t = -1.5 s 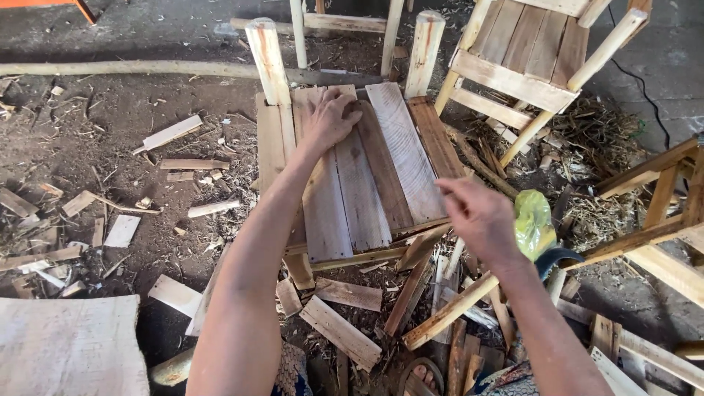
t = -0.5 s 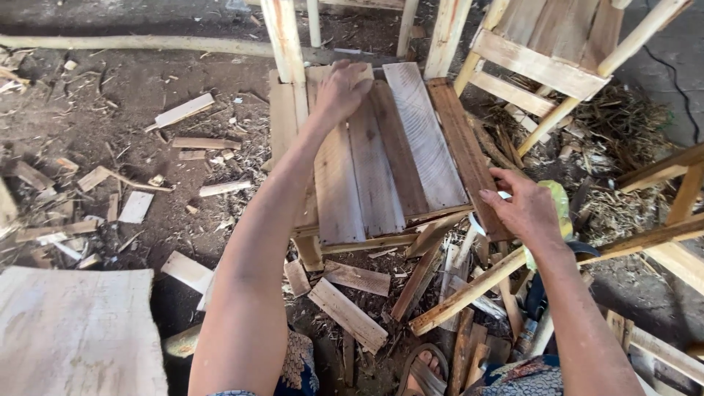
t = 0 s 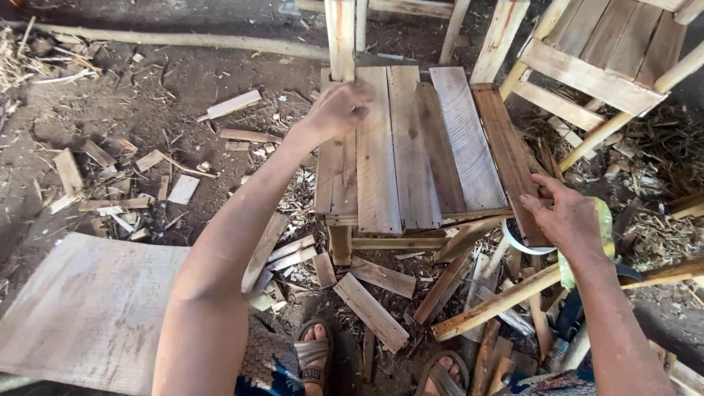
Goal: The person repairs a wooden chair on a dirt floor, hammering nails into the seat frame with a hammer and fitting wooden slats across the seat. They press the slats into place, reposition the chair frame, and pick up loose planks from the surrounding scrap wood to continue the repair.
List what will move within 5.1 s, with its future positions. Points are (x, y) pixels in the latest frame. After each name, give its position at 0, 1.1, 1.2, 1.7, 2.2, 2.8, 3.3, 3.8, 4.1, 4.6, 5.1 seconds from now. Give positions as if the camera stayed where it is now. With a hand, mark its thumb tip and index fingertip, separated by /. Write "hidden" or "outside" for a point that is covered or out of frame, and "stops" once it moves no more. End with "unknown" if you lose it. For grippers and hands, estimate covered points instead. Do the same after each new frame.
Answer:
narrow reddish-brown slat: (440, 289) (440, 289) (440, 289) (440, 289) (440, 289) (440, 289) (440, 289) (440, 289) (457, 265) (524, 295) (551, 294)
left hand: (355, 113)/(373, 103) (396, 70)/(395, 73) (395, 71)/(395, 74) (397, 71)/(400, 61) (430, 100)/(417, 82) (433, 84)/(417, 68) (494, 239)/(527, 237) (424, 297)/(412, 278) (413, 289)/(411, 280) (448, 318)/(452, 322) (456, 288)/(461, 284)
right hand: (527, 202)/(535, 177) (515, 197)/(526, 178) (516, 196)/(527, 178) (517, 196)/(526, 178) (516, 197)/(528, 178) (543, 185)/(550, 172) (611, 245)/(620, 231) (644, 281)/(647, 274) (649, 294)/(651, 286) (586, 294)/(590, 278) (612, 296)/(603, 285)

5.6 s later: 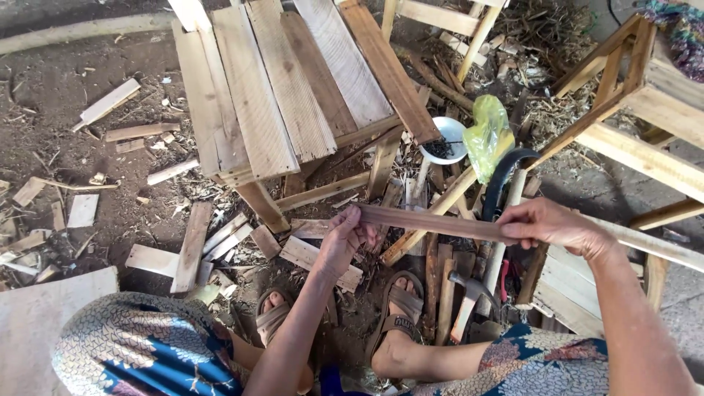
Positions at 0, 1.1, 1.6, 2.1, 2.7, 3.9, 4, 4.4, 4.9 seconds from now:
narrow reddish-brown slat: (435, 223) (372, 251) (419, 250) (358, 270) (358, 263) (357, 253) (358, 252) (386, 232) (422, 223)
flat tan plank: (191, 246) (191, 246) (191, 246) (191, 246) (178, 246) (151, 244) stops
left hand: (355, 209)/(364, 217) (382, 240)/(393, 232) (345, 284)/(342, 272) (287, 287)/(286, 283) (191, 277)/(158, 277) (210, 247)/(211, 243) (241, 248)/(237, 251) (316, 258)/(316, 253) (313, 225)/(308, 212)
right hand: (503, 236)/(496, 234) (443, 265)/(425, 243) (467, 233)/(452, 229) (412, 249)/(391, 243) (406, 255)/(389, 251) (400, 252)/(383, 241) (402, 251)/(385, 238) (424, 235)/(414, 221) (454, 236)/(455, 228)

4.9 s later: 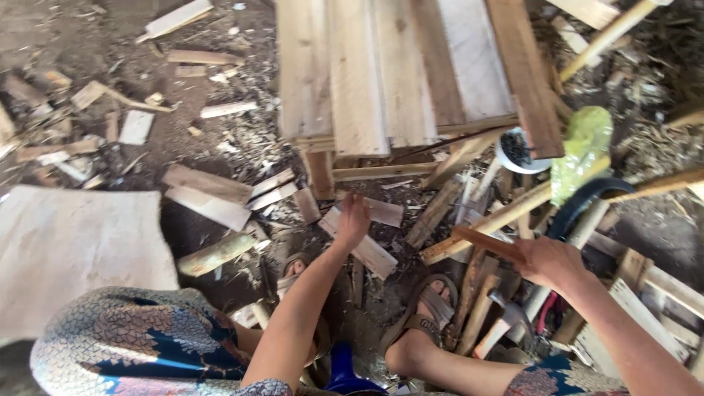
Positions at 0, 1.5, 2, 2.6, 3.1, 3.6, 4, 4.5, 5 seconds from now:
narrow reddish-brown slat: (495, 245) (561, 223) (533, 242) (514, 249) (480, 259) stops
long yellowish wooden pole: (508, 213) (513, 236) (526, 242) stops
left hand: (364, 209)/(361, 195) (479, 302)/(482, 282) (460, 307)/(462, 295) (432, 274)/(436, 269) (442, 121)/(463, 103) (419, 62)/(395, 24) (418, 52)/(393, 19) (409, 56)/(388, 18) (414, 57)/(398, 25)
right hand: (523, 266)/(526, 257) (575, 240)/(580, 254) (560, 256)/(557, 248) (531, 278)/(513, 232) (505, 287)/(500, 259) (513, 246)/(512, 230) (494, 188)/(494, 176) (529, 95)/(519, 95) (478, 114)/(480, 83)

